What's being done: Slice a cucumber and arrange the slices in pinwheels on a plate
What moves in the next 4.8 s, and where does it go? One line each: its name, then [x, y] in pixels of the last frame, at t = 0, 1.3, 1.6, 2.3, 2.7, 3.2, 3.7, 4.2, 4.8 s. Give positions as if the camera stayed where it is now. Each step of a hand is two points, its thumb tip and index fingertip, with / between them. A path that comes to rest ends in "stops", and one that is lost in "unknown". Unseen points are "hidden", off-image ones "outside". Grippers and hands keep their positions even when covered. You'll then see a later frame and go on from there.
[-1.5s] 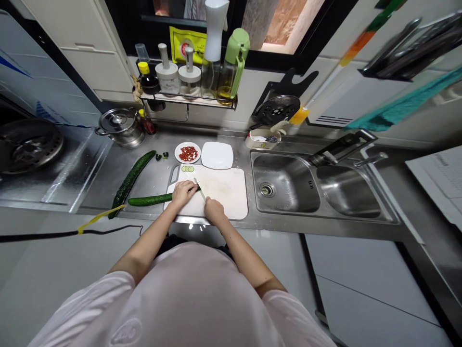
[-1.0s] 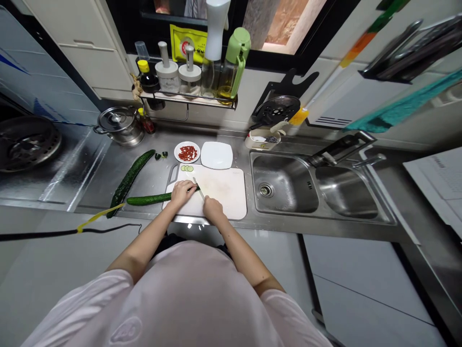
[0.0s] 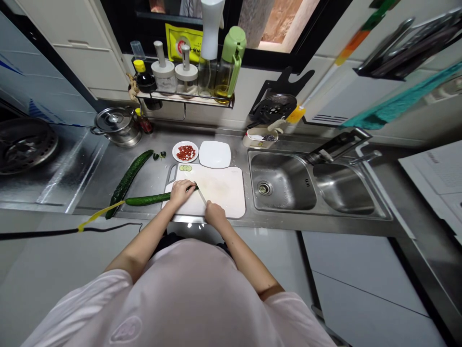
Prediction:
kitchen knife with black handle: [203, 197] [207, 203] [215, 195] [220, 195] [222, 200] [223, 199] [223, 198] [222, 198] [221, 193]
thin cucumber slice: hidden hidden [205, 184] [205, 184] [203, 188] [191, 169] stops
left hand: [195, 187]/[196, 186] [194, 187]/[195, 186] [193, 185]/[194, 183] [206, 185]/[207, 180] [207, 189]/[207, 188] [193, 170]/[190, 170] [190, 169]/[190, 168] [190, 168]/[191, 169] [177, 177]/[179, 173]
right hand: [210, 209]/[208, 208] [215, 214]/[214, 214] [224, 206]/[223, 203] [223, 201]/[225, 190] [226, 208]/[228, 198] [230, 208]/[230, 199] [229, 208]/[230, 199] [228, 208]/[229, 200] [228, 203]/[227, 197]

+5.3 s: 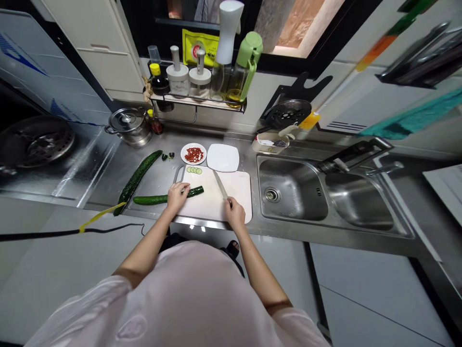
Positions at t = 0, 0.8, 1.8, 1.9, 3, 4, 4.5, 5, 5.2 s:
kitchen knife with black handle: [223, 191] [210, 192] [208, 194] [208, 194] [207, 193] [206, 193] [209, 199] [204, 190] [204, 190]
left hand: [189, 188]/[190, 186] [201, 190]/[202, 188] stops
right hand: [227, 201]/[226, 199] [214, 202]/[215, 200] [212, 204]/[212, 204] [213, 205]/[213, 205] [213, 203]/[211, 202] [213, 203]/[210, 202] [215, 208]/[213, 208] [211, 201]/[209, 200] [212, 201]/[210, 201]

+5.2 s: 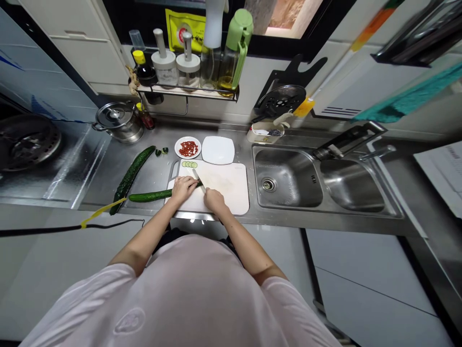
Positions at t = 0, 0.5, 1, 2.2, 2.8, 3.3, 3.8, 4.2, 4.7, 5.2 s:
kitchen knife with black handle: [201, 184] [204, 190] [200, 183] [201, 186] [204, 191] [201, 186] [202, 186] [200, 183] [204, 192] [207, 196]
right hand: [208, 195]/[206, 194] [210, 199]/[208, 198] [207, 194]/[205, 193] [208, 197]/[206, 196] [211, 203]/[209, 202] [209, 198]/[206, 196] [209, 199]/[207, 197] [207, 196]/[204, 193] [213, 206]/[210, 204] [214, 206]/[213, 206]

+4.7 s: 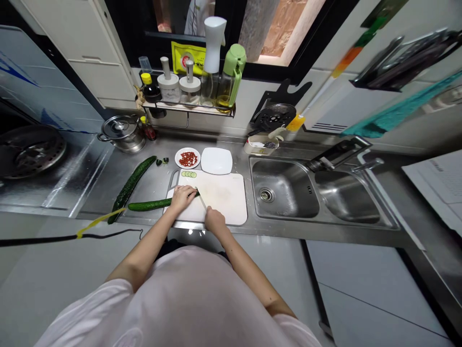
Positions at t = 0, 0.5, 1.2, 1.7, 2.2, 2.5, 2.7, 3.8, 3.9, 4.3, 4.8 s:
kitchen knife with black handle: [203, 201] [206, 205] [219, 198] [219, 199] [221, 200] [222, 200] [223, 201] [219, 194] [218, 192] [209, 193] [205, 196]
thin cucumber slice: hidden hidden [207, 190] [207, 191] [199, 180] [197, 175] stops
left hand: [196, 193]/[197, 193] [195, 194]/[197, 191] [202, 187]/[203, 181] [206, 191]/[207, 189] [199, 181]/[198, 180] [196, 176]/[197, 173] [195, 175]/[196, 171] [188, 189]/[188, 188] [189, 191]/[189, 189] [194, 192]/[195, 191] [195, 194]/[197, 192]
right hand: [211, 215]/[208, 213] [212, 216]/[211, 216] [229, 203]/[227, 194] [228, 202]/[225, 194] [230, 208]/[230, 199] [231, 209]/[232, 199] [231, 210]/[232, 201] [224, 204]/[222, 202] [220, 203]/[219, 203] [213, 204]/[213, 204] [209, 205]/[209, 203]

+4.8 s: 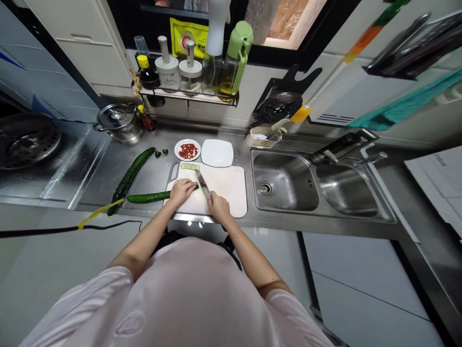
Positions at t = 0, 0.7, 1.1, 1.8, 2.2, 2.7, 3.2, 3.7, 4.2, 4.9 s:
kitchen knife with black handle: [205, 189] [203, 189] [204, 191] [206, 196] [204, 193] [201, 188] [201, 189] [197, 182] [203, 193] [197, 183]
right hand: [209, 198]/[210, 196] [208, 198]/[208, 199] [209, 200]/[209, 200] [212, 205]/[211, 206] [210, 202]/[208, 202] [207, 198]/[206, 198] [208, 199]/[207, 199] [203, 191]/[201, 189] [209, 203]/[208, 203] [202, 191]/[201, 190]

